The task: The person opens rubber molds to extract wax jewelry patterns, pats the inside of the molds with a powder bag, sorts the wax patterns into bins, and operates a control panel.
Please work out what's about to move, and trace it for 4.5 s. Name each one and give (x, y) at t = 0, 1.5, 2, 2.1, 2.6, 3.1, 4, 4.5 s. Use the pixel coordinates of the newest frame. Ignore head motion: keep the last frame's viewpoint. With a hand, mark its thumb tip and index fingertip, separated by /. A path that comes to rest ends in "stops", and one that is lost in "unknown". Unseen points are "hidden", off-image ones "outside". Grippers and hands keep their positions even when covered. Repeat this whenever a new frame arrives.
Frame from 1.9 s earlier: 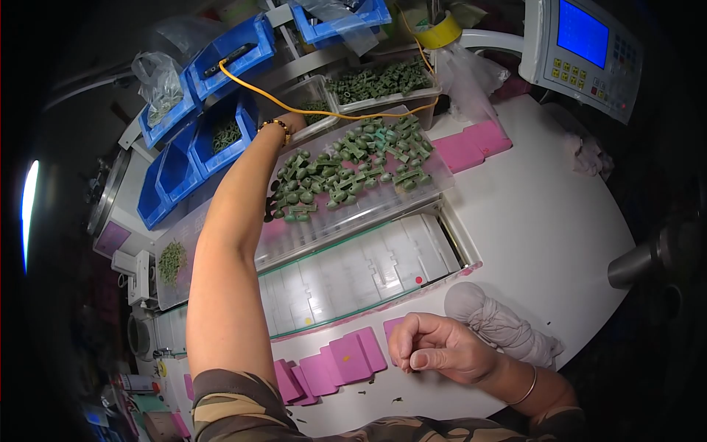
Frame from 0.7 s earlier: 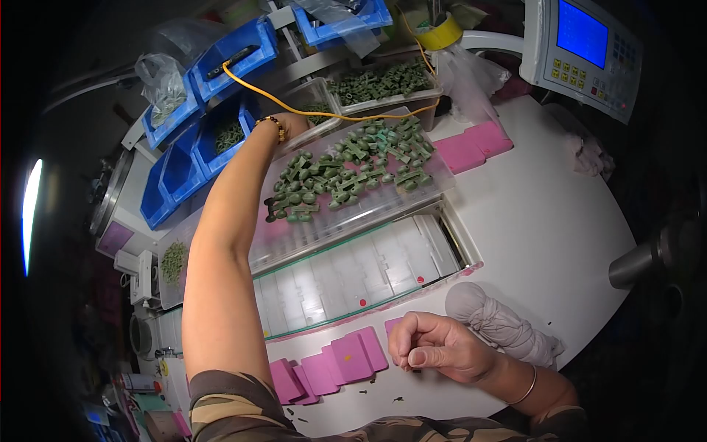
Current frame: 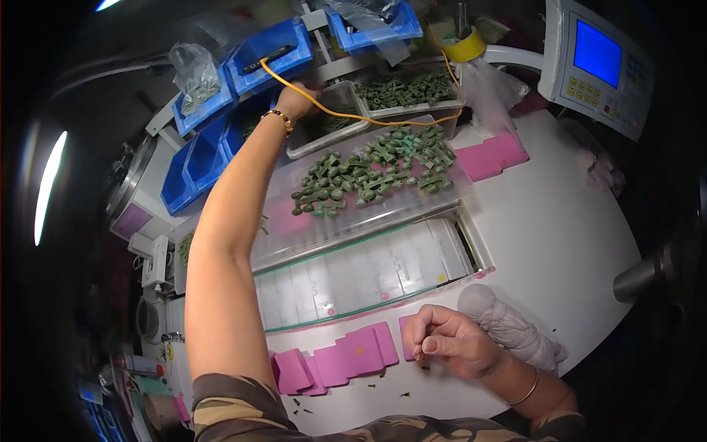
left hand: (320, 96)/(322, 89) (330, 133)/(330, 129) (326, 125)/(326, 125) (324, 121)/(323, 122) (323, 97)/(324, 105) (310, 117)/(313, 110) (210, 360)/(204, 346) (235, 379)/(211, 365)
right hand: (425, 344)/(421, 343) (426, 338)/(415, 336) (424, 340)/(418, 338) (423, 339)/(419, 339) (423, 340)/(418, 339) (419, 339)/(414, 338) (446, 339)/(443, 340) (436, 354)/(434, 354)

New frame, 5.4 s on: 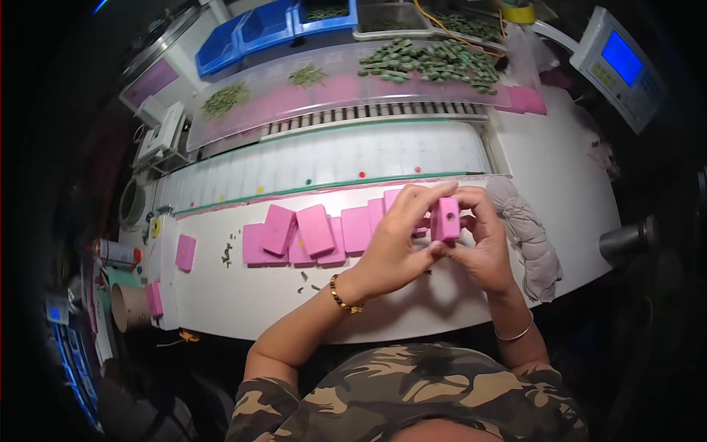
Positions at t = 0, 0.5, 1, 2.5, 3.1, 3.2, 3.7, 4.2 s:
pink rubber mold: (445, 220) (432, 203) (427, 231) (396, 262) (412, 259) (413, 258) (418, 249) hidden
blue rubber mold insert: hidden (449, 193) (418, 230) (449, 196) (419, 209) (420, 209) (424, 212) (427, 213)
green branched wax pattern: hidden (458, 191) hidden (464, 187) (434, 203) (435, 204) (435, 202) hidden
left hand: (442, 248)/(453, 184) (437, 229)/(414, 185) (410, 200)/(428, 201) (379, 178)/(428, 208) (427, 218)/(423, 214) (426, 220)/(421, 216) (426, 223)/(420, 218) (416, 224)/(418, 208)
right hand: (431, 245)/(448, 203) (457, 202)/(452, 175) (425, 241)/(420, 202) (454, 194)/(449, 186) (449, 205)/(447, 190) (450, 206)/(448, 190) (446, 204)/(451, 198) (443, 196)/(446, 206)

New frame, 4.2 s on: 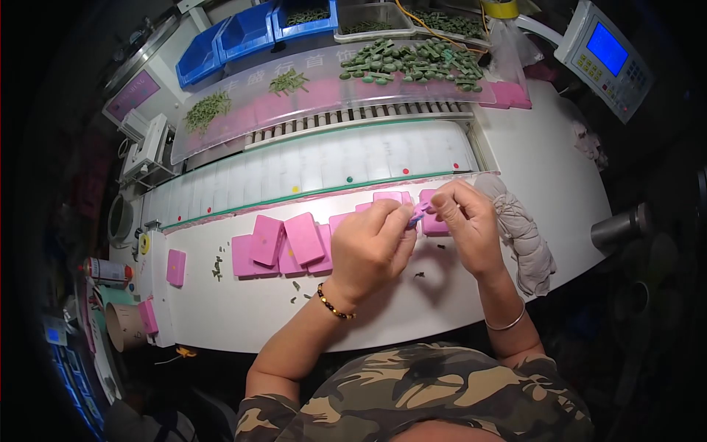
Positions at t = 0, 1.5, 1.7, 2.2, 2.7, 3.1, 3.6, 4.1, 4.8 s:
pink rubber mold: hidden (404, 268) (400, 254) (403, 249) (409, 263) (410, 265) (410, 266) (403, 263) (397, 246)
blue rubber mold insert: (416, 217) (427, 221) (423, 210) (421, 221) (429, 228) (432, 234) (431, 236) (421, 230) (410, 199)
green branched wax pattern: hidden (420, 215) (413, 200) (423, 208) (435, 188) (433, 187) (430, 188) hidden hidden
left hand: (405, 228)/(407, 212) (409, 218)/(417, 227) (399, 207)/(406, 207) (402, 213)/(403, 204) (414, 224)/(417, 220) (418, 230)/(419, 226) (418, 230)/(419, 227) (412, 227)/(410, 224) (394, 201)/(399, 197)
right hand: (432, 199)/(436, 208) (445, 197)/(448, 194) (459, 178)/(449, 188) (435, 189)/(427, 198) (450, 177)/(440, 175) (450, 176)/(435, 174) (447, 176)/(433, 174) (404, 37)/(400, 39) (430, 203)/(419, 194)

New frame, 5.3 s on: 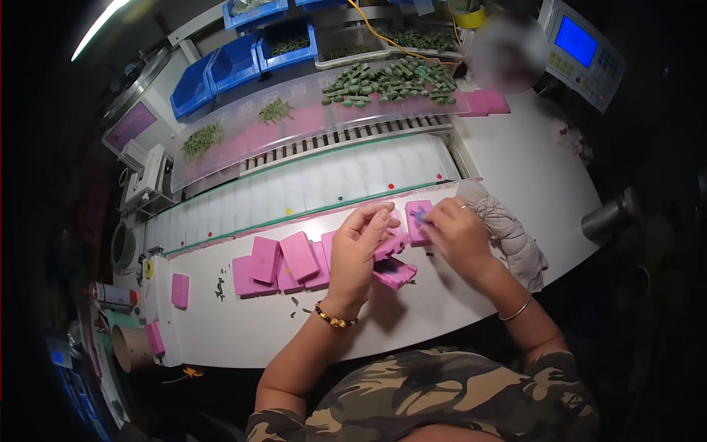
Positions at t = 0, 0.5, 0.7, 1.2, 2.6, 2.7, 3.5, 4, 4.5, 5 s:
pink rubber mold: (392, 259) (392, 243) (407, 226) (379, 235) (346, 235) (362, 240) (385, 260) (402, 274) (409, 273) (414, 248)
blue rubber mold insert: (420, 218) (415, 223) (415, 223) (415, 223) (415, 223) (415, 223) (422, 231) (403, 252) (402, 251) (412, 262)
gray cloth powder bag: (510, 233) (510, 233) (510, 233) (510, 233) (471, 221) (480, 221) (503, 235) stops
left hand: (382, 213)/(390, 207) (371, 202)/(396, 205) (376, 199)/(410, 202) (355, 189)/(400, 205) (307, 199)/(340, 183) (328, 202)/(367, 201) (354, 221)/(392, 228) (384, 232)/(407, 237) (387, 226)/(416, 237) (407, 231)/(412, 226)
right hand: (427, 229)/(432, 219) (414, 267)/(395, 254) (431, 253)/(412, 231) (473, 229)/(472, 195) (482, 228)/(455, 199) (485, 218)/(471, 193) (430, 228)/(431, 221) (400, 256)/(415, 239) (400, 262)/(407, 243) (410, 248)/(421, 233)

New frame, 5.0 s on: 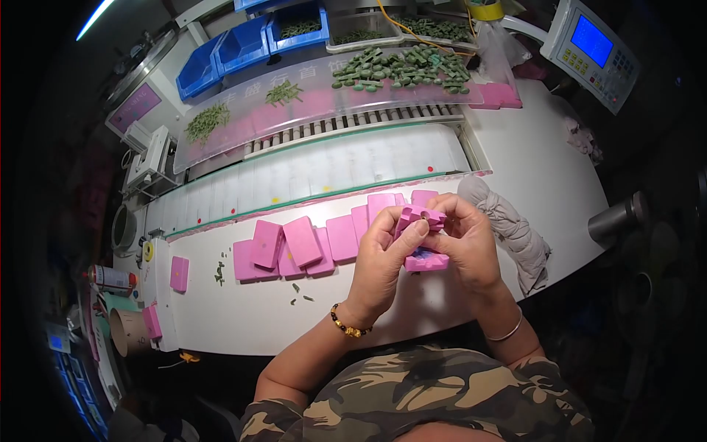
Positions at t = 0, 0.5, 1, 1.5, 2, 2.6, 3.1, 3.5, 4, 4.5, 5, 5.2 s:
pink rubber mold: (423, 238) (433, 263) (428, 260) (440, 273) (429, 269) (412, 278) (412, 270) (406, 264) (404, 267) (405, 267) (400, 261) (397, 259)
blue rubber mold insert: (421, 252) (429, 267) (424, 256) (441, 269) (433, 267) (410, 267) (409, 267) (403, 260) (403, 265) (405, 263) (400, 257) (398, 255)
left hand: (417, 219)/(422, 215) (423, 249)/(426, 248) (427, 262)/(422, 249) (436, 273)/(431, 257) (423, 263)/(427, 249) (401, 274)/(399, 244) (403, 273)/(405, 245) (397, 267)/(397, 241) (398, 265)/(401, 245) (400, 267)/(401, 240) (394, 258)/(396, 239) (389, 252)/(393, 235)
right hand: (418, 237)/(431, 222) (432, 278)/(442, 252) (435, 245)/(427, 237) (453, 239)/(436, 243) (431, 276)/(436, 252) (410, 279)/(415, 257) (413, 280)/(417, 261) (405, 272)/(411, 251) (405, 274)/(408, 255) (402, 273)/(412, 257) (399, 267)/(405, 253) (398, 263)/(404, 249)

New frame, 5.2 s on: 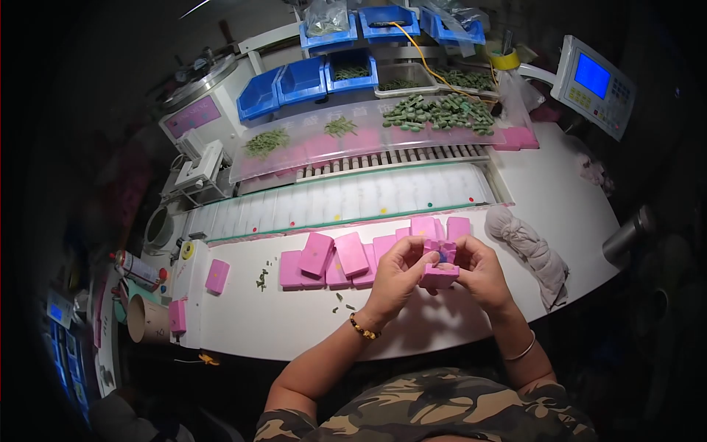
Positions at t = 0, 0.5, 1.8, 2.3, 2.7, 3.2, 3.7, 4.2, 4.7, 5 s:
pink rubber mold: (440, 263) (435, 259) (426, 250) (425, 249) (429, 249) (422, 245) (415, 231) (420, 221) (303, 194) (297, 195)
blue rubber mold insert: (441, 257) (436, 253) (426, 247) (423, 246) (428, 250) hidden hidden hidden hidden hidden
left hand: (434, 255)/(436, 244) (428, 253)/(428, 242) (419, 244)/(418, 237) (415, 247)/(413, 230) (421, 248)/(419, 229) (413, 242)/(418, 231) (414, 240)/(406, 228) (419, 244)/(397, 218) (311, 204)/(297, 191) (307, 201)/(292, 195)
right hand: (440, 266)/(445, 256) (435, 263)/(441, 254) (428, 254)/(427, 241) (424, 255)/(424, 240) (432, 254)/(432, 243) (427, 249)/(426, 233) (424, 245)/(425, 227) (424, 227)/(433, 213) (445, 233)/(442, 218) (493, 247)/(493, 239)

